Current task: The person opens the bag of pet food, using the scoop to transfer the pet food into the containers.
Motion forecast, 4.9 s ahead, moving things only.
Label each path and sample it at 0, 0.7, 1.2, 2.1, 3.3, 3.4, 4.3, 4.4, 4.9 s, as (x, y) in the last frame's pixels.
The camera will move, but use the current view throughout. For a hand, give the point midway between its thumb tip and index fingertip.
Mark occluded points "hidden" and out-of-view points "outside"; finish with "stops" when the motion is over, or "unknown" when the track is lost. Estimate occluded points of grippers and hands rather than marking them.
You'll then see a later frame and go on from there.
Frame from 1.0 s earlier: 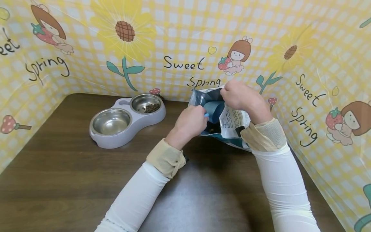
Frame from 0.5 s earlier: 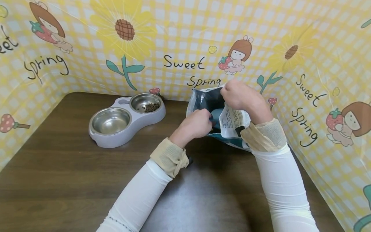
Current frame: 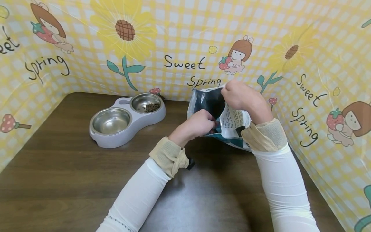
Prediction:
blue plastic scoop: (217, 124) (214, 116) (207, 109) (196, 105) (134, 94) (133, 95) (131, 98) (132, 98) (135, 99)
left hand: (208, 127) (197, 117) (185, 110) (166, 106) (113, 99) (112, 100) (116, 101) (117, 101) (121, 101)

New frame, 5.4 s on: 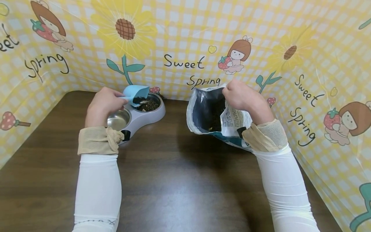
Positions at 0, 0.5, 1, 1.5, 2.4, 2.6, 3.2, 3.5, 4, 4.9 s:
blue plastic scoop: (135, 95) (135, 91) (135, 89) (134, 86) (153, 79) (161, 85) (184, 105) (193, 108) (205, 116) (212, 119)
left hand: (122, 99) (122, 96) (122, 96) (122, 92) (130, 88) (135, 92) (155, 107) (167, 110) (192, 118) (200, 126)

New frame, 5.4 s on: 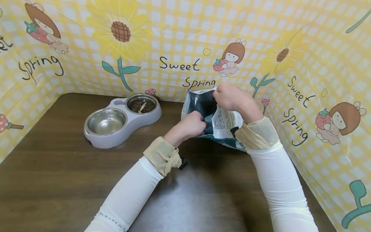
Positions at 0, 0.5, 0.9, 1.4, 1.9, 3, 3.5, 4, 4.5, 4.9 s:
blue plastic scoop: (209, 122) (209, 125) (210, 115) (205, 112) (200, 110) (173, 105) (147, 97) (111, 103) (93, 113) (89, 120)
left hand: (199, 127) (202, 125) (196, 118) (186, 113) (176, 112) (139, 108) (114, 104) (78, 110) (62, 120) (56, 125)
right hand: (211, 97) (212, 97) (216, 94) (217, 94) (219, 93) (217, 95) (216, 94) (217, 96) stops

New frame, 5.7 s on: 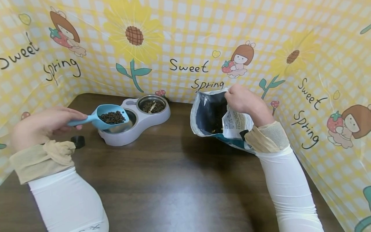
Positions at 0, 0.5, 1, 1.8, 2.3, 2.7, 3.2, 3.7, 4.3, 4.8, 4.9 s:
blue plastic scoop: (107, 117) (109, 116) (110, 117) (109, 112) (110, 107) (114, 97) (145, 95) (193, 108) (209, 114) (214, 120) (214, 120)
left hand: (84, 120) (88, 119) (90, 120) (88, 116) (86, 113) (93, 104) (115, 103) (168, 113) (196, 120) (201, 128) (202, 129)

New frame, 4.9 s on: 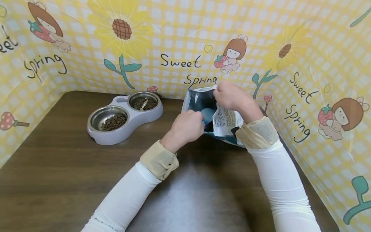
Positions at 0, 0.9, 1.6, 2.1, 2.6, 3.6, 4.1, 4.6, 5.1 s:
blue plastic scoop: (206, 117) (206, 123) (203, 118) (202, 115) (200, 114) (190, 107) (183, 105) (163, 99) (138, 96)
left hand: (195, 126) (194, 124) (186, 117) (183, 115) (179, 113) (161, 107) (152, 105) (129, 103) (101, 103)

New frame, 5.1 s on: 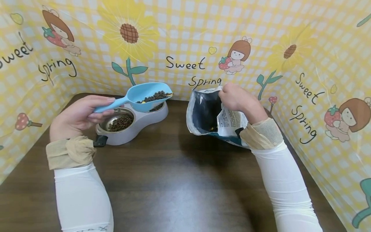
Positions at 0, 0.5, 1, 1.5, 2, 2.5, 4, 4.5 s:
blue plastic scoop: (144, 97) (113, 104) (102, 110) (96, 110) (99, 109) (100, 109) (143, 82) (155, 100)
left hand: (109, 104) (82, 112) (72, 116) (72, 115) (79, 112) (81, 109) (122, 96) (136, 115)

